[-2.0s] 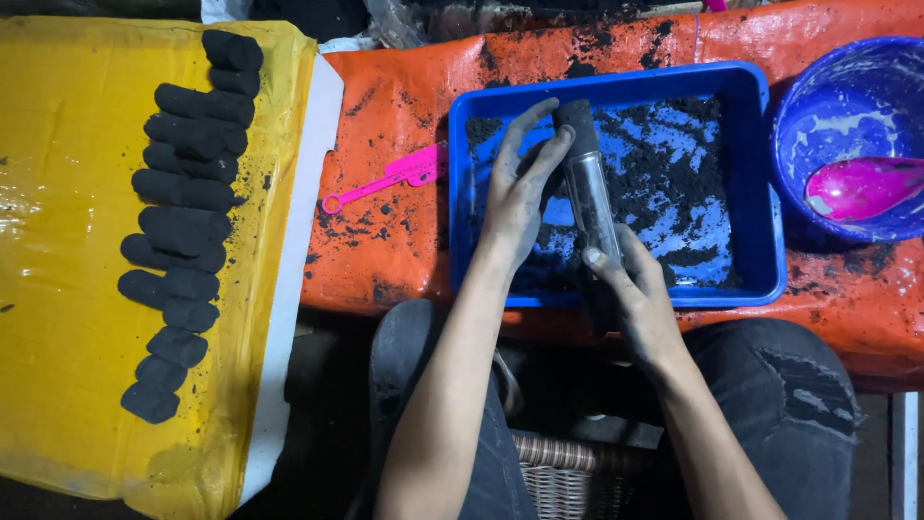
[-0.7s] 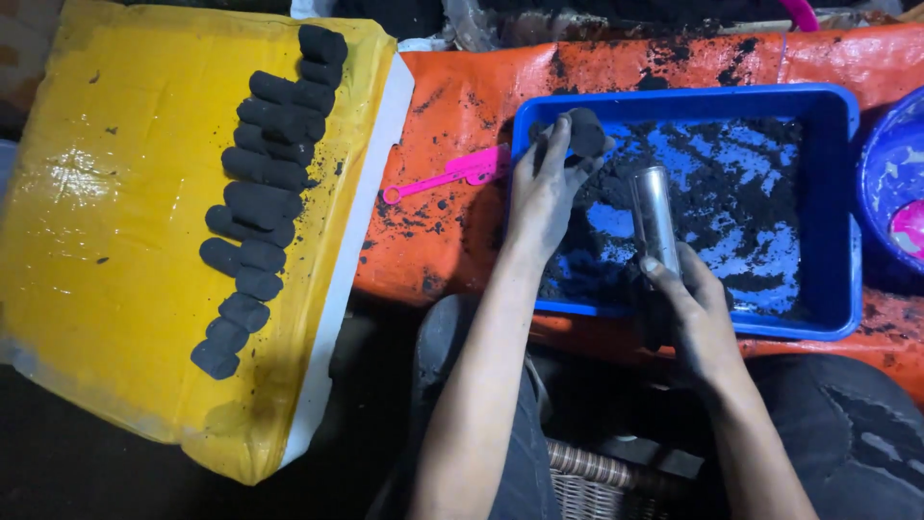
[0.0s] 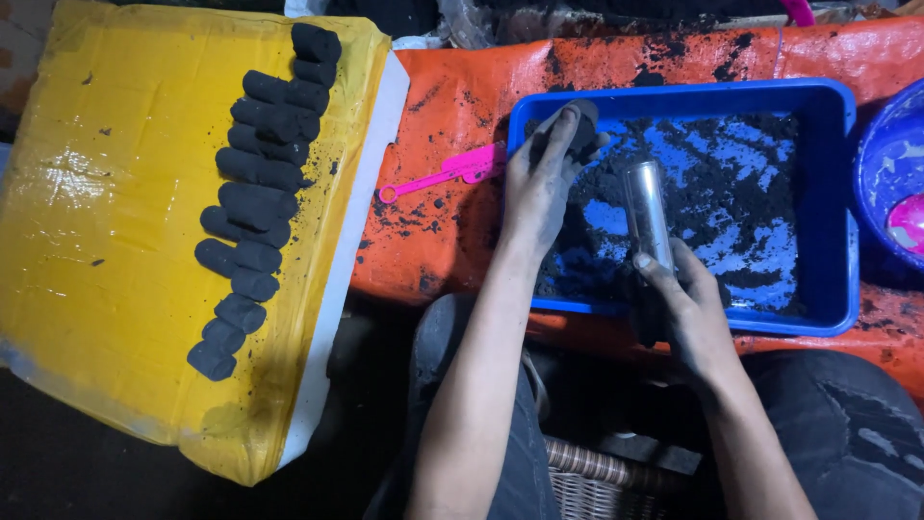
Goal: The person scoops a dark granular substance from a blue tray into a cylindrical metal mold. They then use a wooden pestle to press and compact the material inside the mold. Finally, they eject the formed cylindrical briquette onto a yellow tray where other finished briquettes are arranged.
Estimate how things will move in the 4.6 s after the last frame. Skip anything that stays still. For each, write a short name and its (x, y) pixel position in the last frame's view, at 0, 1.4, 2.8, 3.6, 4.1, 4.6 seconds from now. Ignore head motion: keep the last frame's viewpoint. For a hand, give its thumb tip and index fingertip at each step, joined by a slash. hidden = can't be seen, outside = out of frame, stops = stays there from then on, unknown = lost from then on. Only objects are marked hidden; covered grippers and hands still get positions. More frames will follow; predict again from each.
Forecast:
cylindrical metal mold: (648, 215) (650, 208) (654, 203) (538, 174) (515, 160) (503, 162)
wooden pestle: (653, 311) (666, 297) (669, 289) (612, 262) (705, 224) (728, 157)
black cylindrical briquette: (577, 130) (225, 168) (263, 172) stops
left hand: (571, 119)/(578, 105) (251, 174)/(213, 156) (638, 163)/(592, 103) (502, 122)/(510, 126) (479, 113)/(485, 112) (460, 105)/(464, 114)
right hand: (637, 257)/(646, 238) (642, 248)/(648, 227) (635, 247)/(648, 227) (600, 309)/(610, 264) (691, 261)/(713, 262) (641, 189)/(675, 147)

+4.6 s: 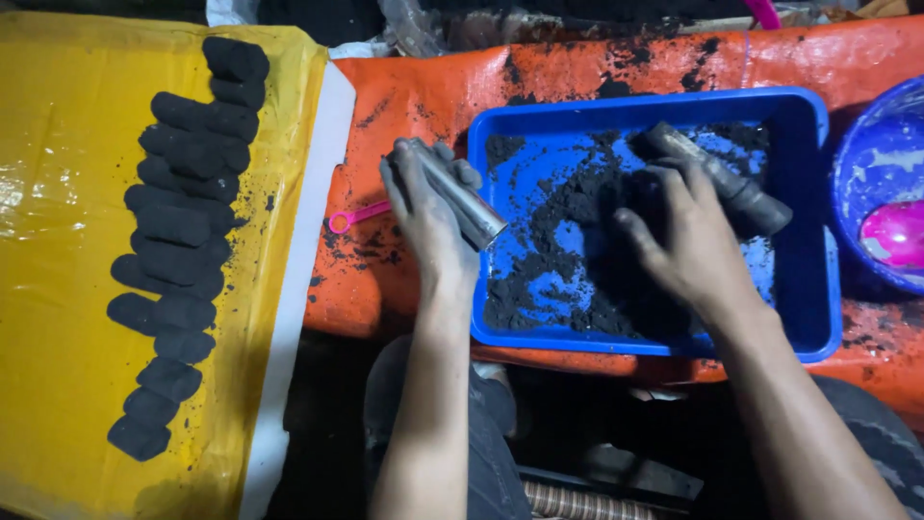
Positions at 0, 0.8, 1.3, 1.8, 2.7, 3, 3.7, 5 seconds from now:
cylindrical metal mold: (458, 198) (462, 189) (453, 195) (461, 193) (462, 195) (463, 194) (466, 196) (673, 208)
left hand: (401, 139)/(409, 144) (405, 133)/(428, 147) (393, 138)/(417, 153) (401, 136)/(424, 151) (402, 145)/(424, 150) (405, 144)/(424, 147) (408, 144)/(431, 149) (603, 216)/(572, 132)
right hand: (610, 217)/(644, 169) (490, 189)/(479, 166) (540, 342)/(540, 352) (529, 360)/(542, 358) (673, 335)/(657, 307) (681, 313)/(694, 323) (682, 273)/(694, 270) (636, 209)/(674, 163)

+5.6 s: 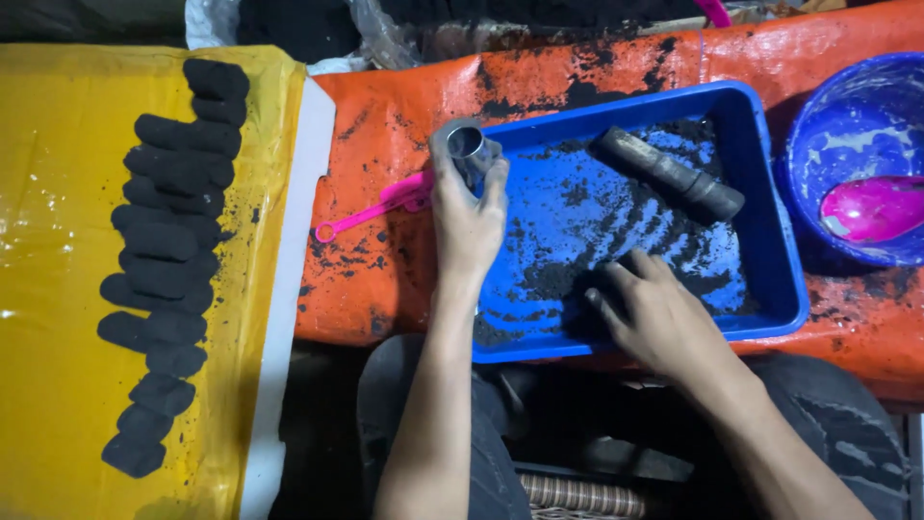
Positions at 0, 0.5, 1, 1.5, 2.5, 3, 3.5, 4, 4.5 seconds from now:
cylindrical metal mold: (468, 152) (470, 151) (477, 153) (495, 156) (520, 164) (520, 166) (521, 165) (512, 163) (519, 163)
left hand: (495, 162)/(472, 136) (497, 163)/(474, 133) (505, 161)/(483, 134) (515, 169)/(493, 126) (526, 184)/(511, 135) (530, 179)/(516, 132) (531, 180)/(517, 137) (534, 180)/(514, 139) (542, 180)/(528, 139)
right hand: (593, 302)/(601, 273) (486, 366)/(485, 339) (645, 303)/(647, 281) (563, 320)/(597, 258) (541, 339)/(559, 293) (535, 328)/(549, 327) (544, 326)/(555, 329) (609, 228)/(602, 259) (635, 170)/(609, 179)

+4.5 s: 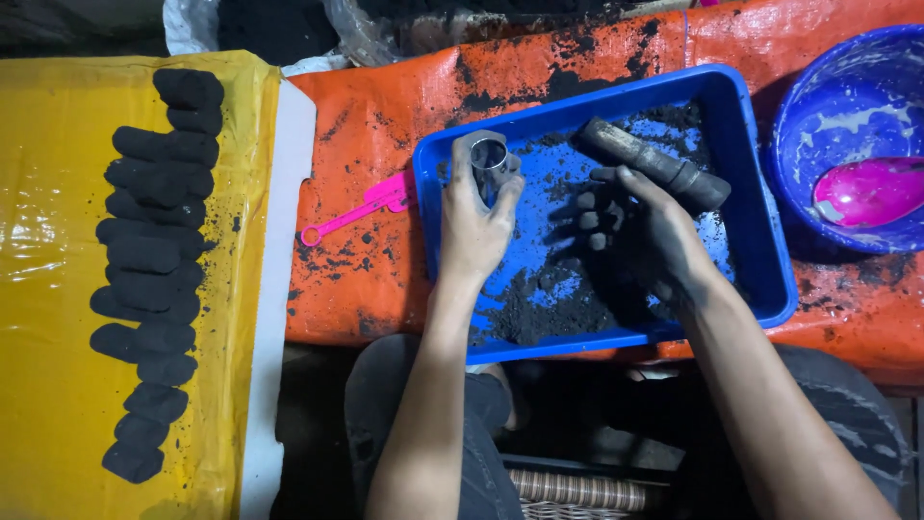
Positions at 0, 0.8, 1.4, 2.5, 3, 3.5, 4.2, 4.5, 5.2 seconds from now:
cylindrical metal mold: (488, 163) (497, 165) (497, 165) (521, 194) (556, 209) (560, 233) (507, 216) (510, 214) (507, 224)
left hand: (512, 179)/(495, 138) (519, 181)/(503, 141) (506, 184)/(490, 140) (538, 207)/(524, 169) (558, 239)/(559, 179) (554, 271)/(555, 203) (523, 236)/(490, 196) (526, 243)/(495, 191) (524, 250)/(491, 203)
right hand: (605, 166)/(581, 174) (625, 162)/(615, 170) (609, 176)/(604, 160) (624, 180)/(612, 194) (579, 208)/(605, 174) (561, 266)/(556, 218) (499, 333)/(506, 303) (479, 372)/(483, 335) (628, 329)/(623, 299)

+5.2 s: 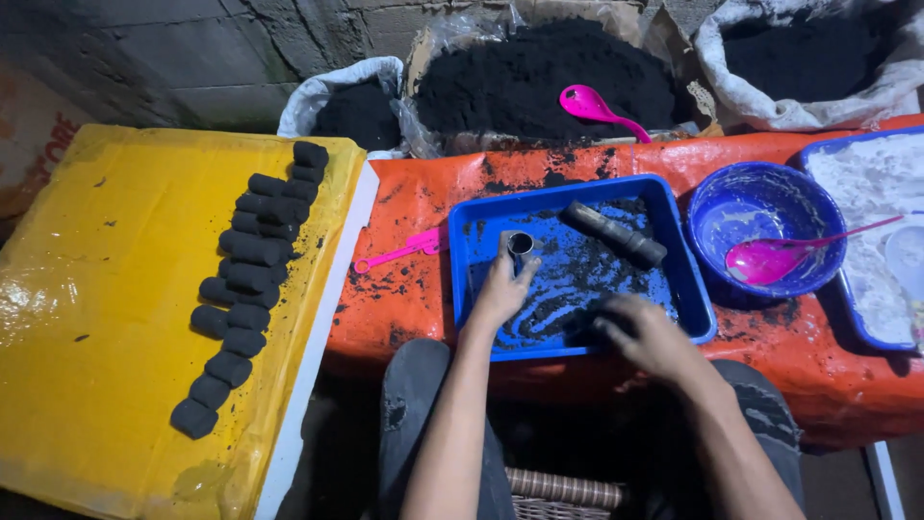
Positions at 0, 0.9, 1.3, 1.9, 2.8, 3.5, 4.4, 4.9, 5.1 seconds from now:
right hand: (602, 325)/(598, 308) (528, 334)/(534, 332) (535, 326)/(536, 330) (630, 246)/(629, 277) (647, 242)/(646, 274) (638, 240)/(632, 269) (645, 236)/(634, 256) (636, 247)/(620, 256) (593, 256)/(596, 245)

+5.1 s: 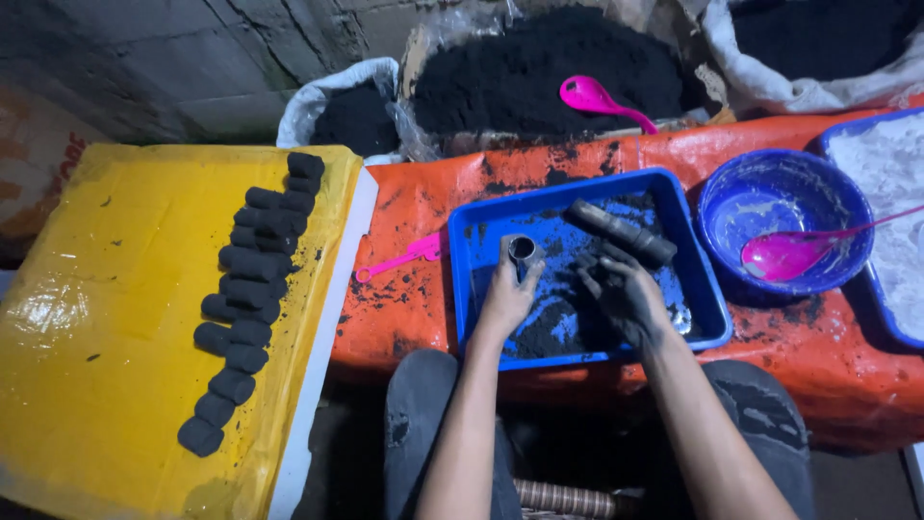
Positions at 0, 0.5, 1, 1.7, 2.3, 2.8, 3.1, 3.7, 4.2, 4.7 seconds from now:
right hand: (598, 258)/(602, 244) (623, 238)/(609, 258) (615, 259)/(613, 261) (516, 246)/(531, 217) (545, 257)/(550, 241) (506, 352)/(514, 334) (502, 352)/(513, 351) (535, 332)/(546, 343) (625, 252)/(618, 261) (646, 250)/(640, 278)

